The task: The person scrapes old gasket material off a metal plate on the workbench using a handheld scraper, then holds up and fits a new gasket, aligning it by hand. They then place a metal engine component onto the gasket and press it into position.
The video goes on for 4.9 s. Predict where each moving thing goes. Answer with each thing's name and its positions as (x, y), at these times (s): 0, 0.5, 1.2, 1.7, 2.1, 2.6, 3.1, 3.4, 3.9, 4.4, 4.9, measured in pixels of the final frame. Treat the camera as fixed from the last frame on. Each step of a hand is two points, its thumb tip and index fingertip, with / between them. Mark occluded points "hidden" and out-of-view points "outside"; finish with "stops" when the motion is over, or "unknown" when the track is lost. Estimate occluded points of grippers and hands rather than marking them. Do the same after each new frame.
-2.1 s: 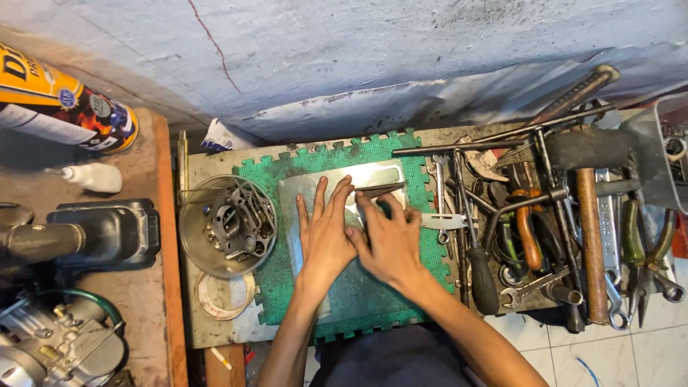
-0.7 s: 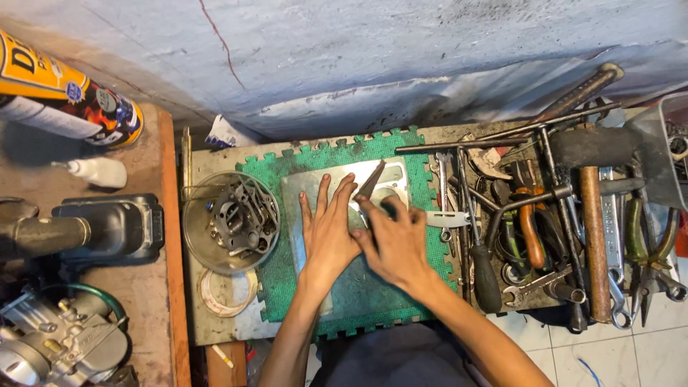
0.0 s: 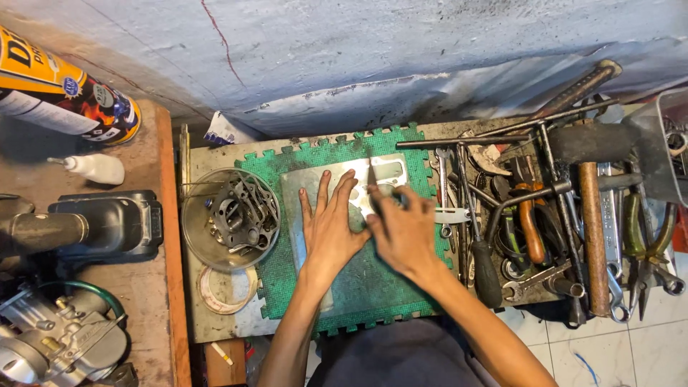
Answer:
dark narrow scraper strip: (372, 176) (371, 174) (402, 170) (396, 170) (398, 174) (408, 181) (393, 168) (400, 173) (396, 170) (370, 181) (391, 169)
right hand: (366, 216)/(371, 191) (370, 213)/(376, 187) (388, 211)/(397, 183) (383, 205)/(392, 181) (388, 209)/(396, 183) (397, 216)/(406, 188) (381, 205)/(389, 177) (386, 208)/(394, 181) (383, 204)/(391, 178) (369, 226)/(370, 198) (382, 212)/(390, 183)

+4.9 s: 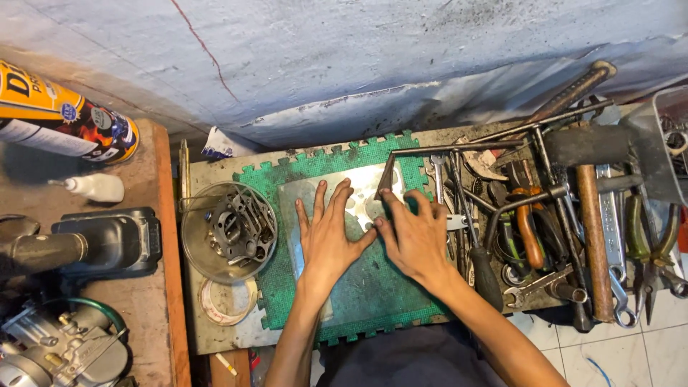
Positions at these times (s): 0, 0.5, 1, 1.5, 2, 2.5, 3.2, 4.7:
dark narrow scraper strip: (386, 175) (374, 179) (359, 192) (359, 174) (371, 186) (385, 173) (382, 173) (363, 198)
left hand: (375, 233)/(347, 185) (368, 234)/(347, 182) (370, 240)/(344, 180) (354, 230)/(345, 178) (362, 235)/(345, 180) (372, 235)/(344, 181) (373, 231)/(343, 179) (370, 237)/(346, 180)
right hand: (378, 218)/(386, 189) (367, 215)/(374, 185) (362, 233)/(366, 200) (353, 219)/(357, 185) (362, 236)/(367, 198) (370, 217)/(380, 184) (380, 210)/(387, 184) (360, 250)/(366, 212)

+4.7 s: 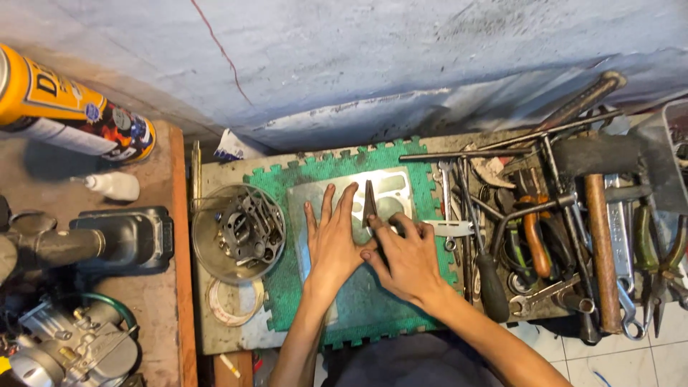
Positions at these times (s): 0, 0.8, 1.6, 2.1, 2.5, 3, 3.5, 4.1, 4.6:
thin metal cylinder gasket: (378, 202) (376, 203) (370, 212) (357, 209) (380, 229) (416, 270) (391, 233) (395, 222) (386, 238)
dark narrow scraper strip: (369, 202) (387, 182) (424, 220) (389, 193) (400, 205) (420, 228) (417, 230) (410, 220) (411, 220)
left hand: (376, 240)/(352, 185) (380, 238)/(351, 185) (372, 244)/(345, 195) (333, 236)/(343, 194) (353, 224)/(334, 194) (371, 251)/(382, 227) (335, 229)/(377, 226) (397, 247)/(393, 235) (365, 243)/(357, 231)
right hand: (366, 253)/(372, 216) (374, 228)/(381, 198) (421, 223)/(426, 217) (379, 209)/(388, 187) (412, 209)/(414, 200) (461, 218)/(467, 211) (427, 236)/(436, 226) (414, 241)/(410, 231) (423, 250)/(422, 243)

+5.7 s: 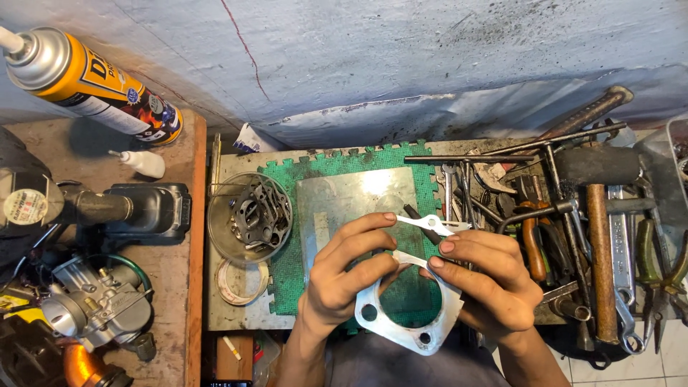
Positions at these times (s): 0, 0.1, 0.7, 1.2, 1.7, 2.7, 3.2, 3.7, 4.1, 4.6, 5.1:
thin metal cylinder gasket: (411, 279) (410, 280) (407, 277) (394, 258) (394, 259) (387, 264) (391, 256) (393, 256) (393, 254) (400, 233) (399, 229)
left hand: (405, 265)/(394, 258) (404, 269)/(393, 257) (399, 265)/(399, 253) (391, 245)/(380, 207) (370, 250)/(380, 201) (365, 254)/(376, 222) (366, 238)/(373, 241) (376, 240)/(376, 240) (370, 242)/(374, 242) (377, 221)/(385, 217) (382, 222)/(380, 217)
right hand: (418, 277)/(434, 258) (420, 276)/(434, 262) (417, 275)/(431, 262) (425, 260)/(420, 252) (424, 259)/(417, 248) (415, 272)/(411, 264) (417, 266)/(415, 259) (416, 265)/(417, 260) (415, 264)/(414, 260) (450, 242)/(430, 221) (443, 226)/(436, 217)

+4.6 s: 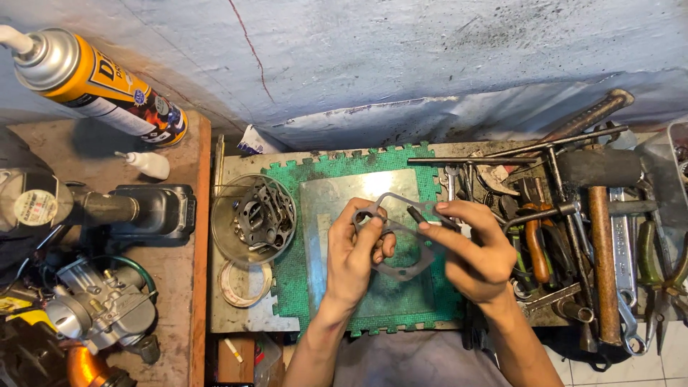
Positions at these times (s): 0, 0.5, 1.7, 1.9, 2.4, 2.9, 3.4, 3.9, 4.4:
thin metal cylinder gasket: (400, 235) (399, 232) (424, 230) (424, 241) (440, 247) (437, 241) (438, 246) (427, 225) (379, 215)
dark narrow scraper strip: (417, 217) (416, 222) (431, 234) (425, 226) (424, 222) (422, 225) (423, 226) (430, 233) hidden
left hand: (378, 224)/(385, 220) (382, 224)/(380, 220) (355, 221)/(362, 225) (376, 216)/(370, 212) (397, 237)/(393, 236) (389, 230)/(386, 216) (403, 235)/(398, 239) (387, 231)/(384, 207) (350, 209)/(355, 201)
right hand: (449, 245)/(429, 224) (442, 228)/(435, 220) (472, 205)/(459, 205) (466, 212)/(454, 213) (452, 209)/(451, 205) (458, 205)/(458, 201) (453, 209)/(453, 205) (474, 193)/(462, 187) (408, 236)/(408, 237)

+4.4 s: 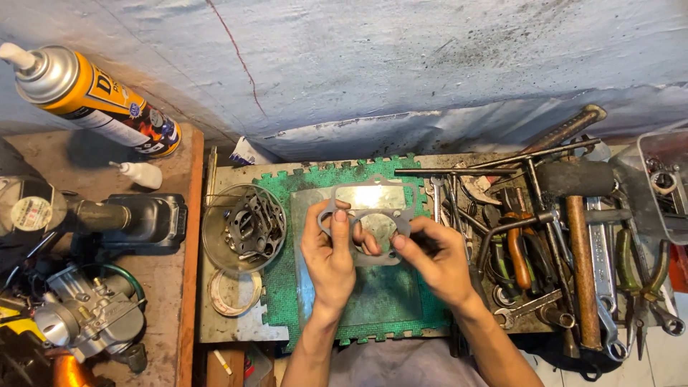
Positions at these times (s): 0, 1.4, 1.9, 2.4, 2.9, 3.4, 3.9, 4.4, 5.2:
thin metal cylinder gasket: (371, 221) (369, 230) (374, 236) (373, 230) (368, 231) (385, 228) (391, 235) (388, 260) (372, 234)
left hand: (343, 215)/(348, 208) (342, 224)/(347, 222) (346, 231)/(349, 226) (346, 222)/(351, 217) (337, 217)/(341, 210) (366, 224)/(344, 195) (384, 227)/(388, 215) (377, 234)/(385, 223) (342, 224)/(326, 221)
right hand: (399, 243)/(399, 244) (411, 220)/(411, 217) (418, 223)/(416, 222) (415, 226)/(411, 219) (422, 230)/(422, 205) (421, 231)/(423, 189) (409, 214)/(402, 202) (397, 223)/(397, 214) (410, 235)/(413, 223)

